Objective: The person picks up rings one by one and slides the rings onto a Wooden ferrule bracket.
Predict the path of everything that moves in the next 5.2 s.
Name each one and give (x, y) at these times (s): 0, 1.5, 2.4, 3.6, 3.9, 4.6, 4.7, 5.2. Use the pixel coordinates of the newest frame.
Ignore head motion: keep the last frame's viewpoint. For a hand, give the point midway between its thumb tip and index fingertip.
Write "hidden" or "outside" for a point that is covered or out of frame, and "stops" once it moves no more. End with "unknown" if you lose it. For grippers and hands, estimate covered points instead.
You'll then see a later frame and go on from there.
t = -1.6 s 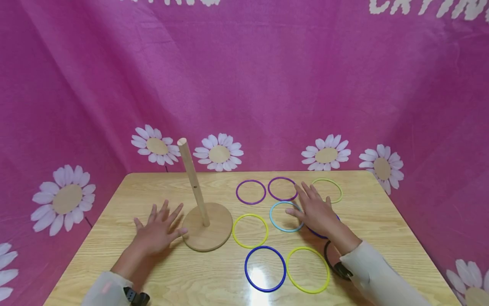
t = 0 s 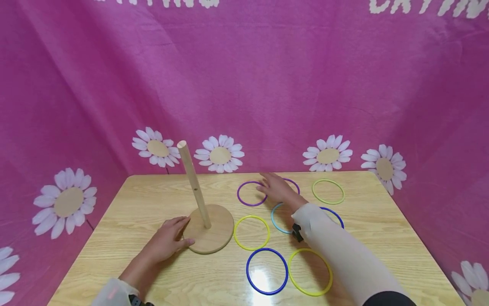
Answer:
purple ring: (252, 194) (252, 194) (249, 189) (231, 167) (222, 154) (198, 138) (196, 143) (200, 164)
right hand: (261, 178) (259, 182) (257, 176) (242, 153) (234, 140) (216, 124) (214, 127) (215, 147)

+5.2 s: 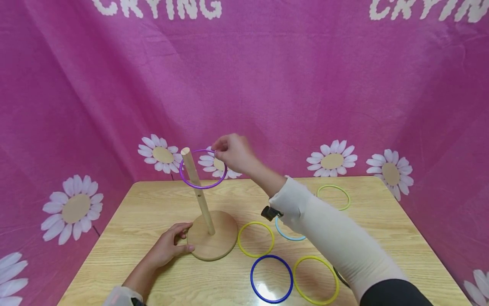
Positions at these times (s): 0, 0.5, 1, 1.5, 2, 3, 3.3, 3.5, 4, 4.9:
purple ring: (203, 169) (208, 190) (213, 210) (216, 226) stops
right hand: (218, 153) (223, 173) (228, 193) (231, 208) (231, 215) (243, 200) (258, 192) (269, 186) (289, 179) (295, 185)

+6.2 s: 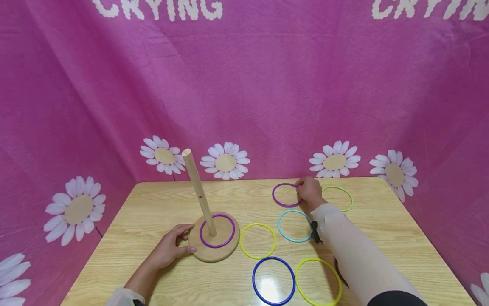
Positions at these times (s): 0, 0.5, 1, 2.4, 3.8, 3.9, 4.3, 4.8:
purple ring: (287, 195) (280, 192) (264, 184) (210, 145) (212, 202) (213, 207) (216, 217) (218, 227)
right hand: (299, 186) (292, 186) (276, 174) (228, 134) (228, 186) (228, 190) (231, 202) (233, 212)

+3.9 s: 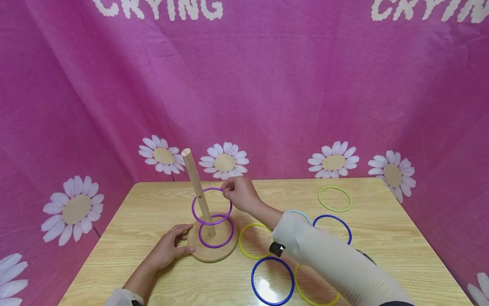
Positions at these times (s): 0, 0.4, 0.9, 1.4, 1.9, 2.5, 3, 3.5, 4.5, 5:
purple ring: (212, 207) (215, 217) (217, 227) stops
right hand: (228, 190) (231, 202) (233, 212) (233, 216) (234, 214) (250, 204) (278, 195) (312, 188) (344, 191) (346, 192)

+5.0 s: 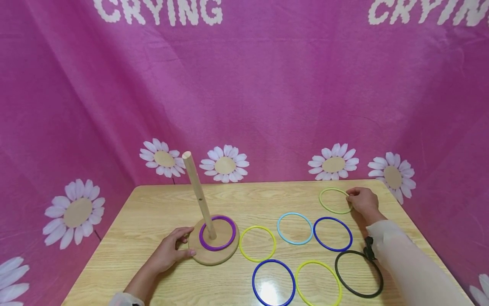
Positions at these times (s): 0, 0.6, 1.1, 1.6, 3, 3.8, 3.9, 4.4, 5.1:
light green ring: (336, 201) (334, 198) (334, 197) (320, 194) (263, 181) (219, 161) (215, 160) (197, 169) (204, 199)
right hand: (346, 194) (347, 195) (346, 195) (331, 190) (276, 173) (238, 153) (233, 150) (218, 156) (223, 185)

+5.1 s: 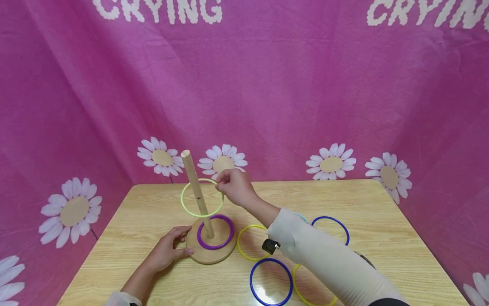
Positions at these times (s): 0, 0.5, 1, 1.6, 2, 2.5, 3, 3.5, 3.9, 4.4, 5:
light green ring: (202, 198) (210, 217) (215, 229) stops
yellow ring: (255, 242) (255, 242) (255, 242) (255, 242) (255, 242) (255, 242) (256, 243) (255, 241) (256, 240) (257, 231) (250, 210)
right hand: (222, 184) (228, 203) (233, 214) (234, 217) (237, 213) (250, 217) (253, 223) (254, 223) (254, 220) (257, 212) (252, 192)

